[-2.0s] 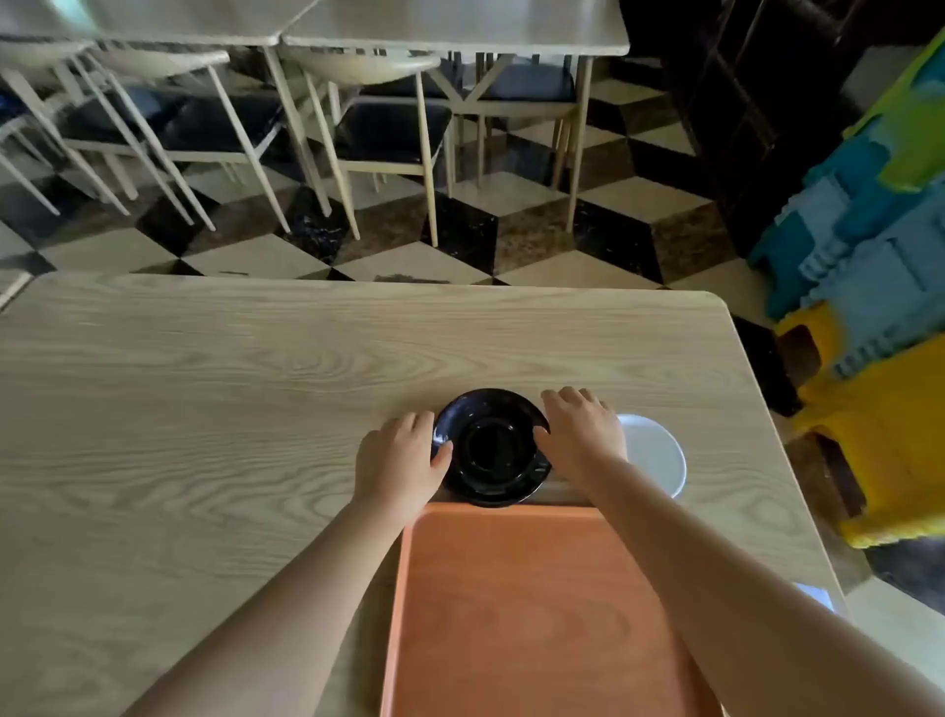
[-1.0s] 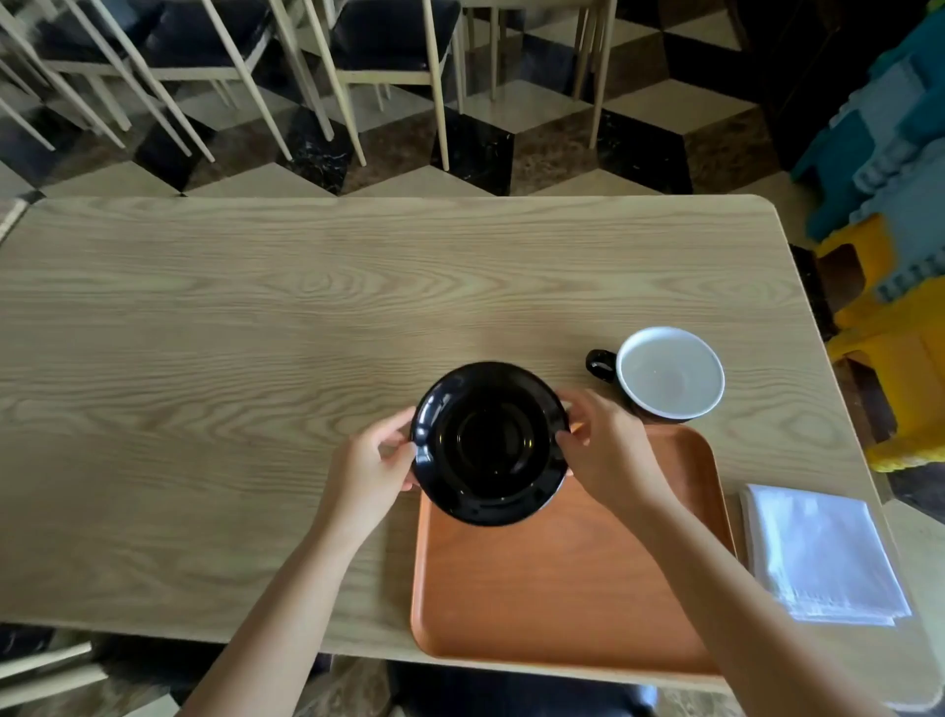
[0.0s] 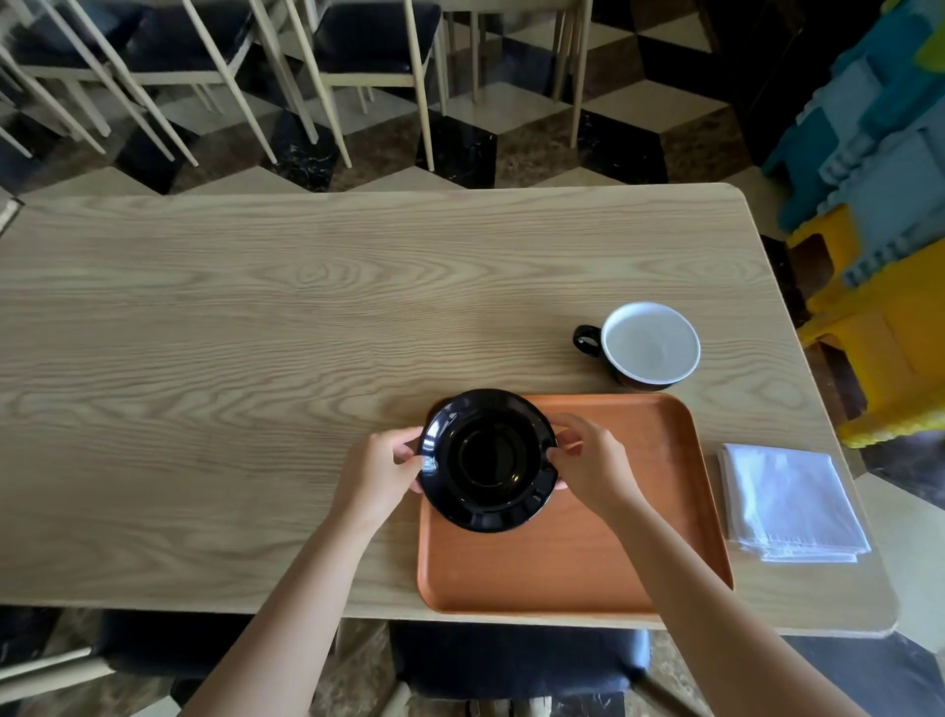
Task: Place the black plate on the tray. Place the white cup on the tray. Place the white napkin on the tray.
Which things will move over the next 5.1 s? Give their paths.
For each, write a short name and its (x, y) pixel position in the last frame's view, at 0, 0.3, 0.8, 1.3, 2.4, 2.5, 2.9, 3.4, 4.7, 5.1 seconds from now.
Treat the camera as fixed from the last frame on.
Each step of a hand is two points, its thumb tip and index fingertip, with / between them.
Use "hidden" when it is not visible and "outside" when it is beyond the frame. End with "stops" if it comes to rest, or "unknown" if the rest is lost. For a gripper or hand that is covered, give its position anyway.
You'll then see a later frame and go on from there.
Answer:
white cup with black handle: (650, 344) (650, 344) (650, 344) (648, 344) (661, 410) (662, 420) stops
folded white napkin: (791, 503) (791, 503) (791, 503) (791, 503) (791, 503) (791, 503) (791, 503) (791, 503) (799, 563) (702, 562)
left hand: (419, 460)/(425, 426) (424, 429)/(423, 402) (596, 377)/(615, 323) (615, 375)/(599, 345) (619, 459)/(610, 431) (619, 470)/(613, 442) (623, 467)/(613, 439) (633, 491)/(626, 423) (717, 560)/(706, 508) (633, 558)/(611, 495)
right hand: (557, 454)/(540, 422) (578, 442)/(568, 422) (668, 395)/(671, 338) (660, 389)/(674, 345) (691, 454)/(692, 452) (692, 465)/(692, 463) (698, 462)/(698, 469) (700, 486)/(699, 455) (834, 564)/(832, 563) (734, 558)/(744, 525)

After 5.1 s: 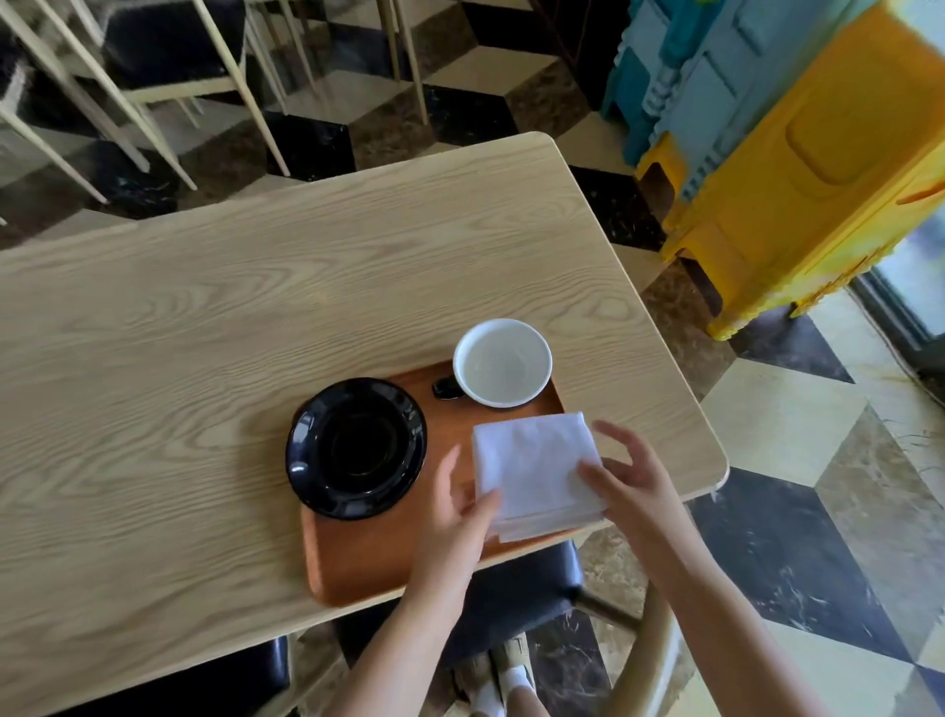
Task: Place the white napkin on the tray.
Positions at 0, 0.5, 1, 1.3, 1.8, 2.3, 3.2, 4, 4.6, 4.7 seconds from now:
black plate: (356, 448) (356, 448) (356, 448) (356, 448) (351, 449) (361, 465) (365, 479) stops
white cup with black handle: (502, 364) (502, 364) (502, 364) (502, 364) (502, 364) (502, 364) (502, 364) (496, 367) (477, 381) (477, 381)
folded white napkin: (537, 475) (518, 480) stops
left hand: (498, 492)/(470, 443) (486, 520)/(492, 479) (498, 546)/(502, 503) (499, 549)/(488, 493) (333, 533)/(328, 509) (344, 548)/(338, 530) (387, 478)/(378, 454) (457, 376)/(453, 380) (428, 391)/(411, 369) (430, 418)/(422, 393)
right hand: (578, 463)/(579, 432) (572, 493)/(554, 459) (552, 506)/(540, 471) (535, 503)/(528, 468) (417, 495)/(407, 479) (427, 504)/(416, 494) (464, 431)/(468, 424) (546, 351)/(534, 349) (523, 374)/(516, 361) (539, 401)/(539, 385)

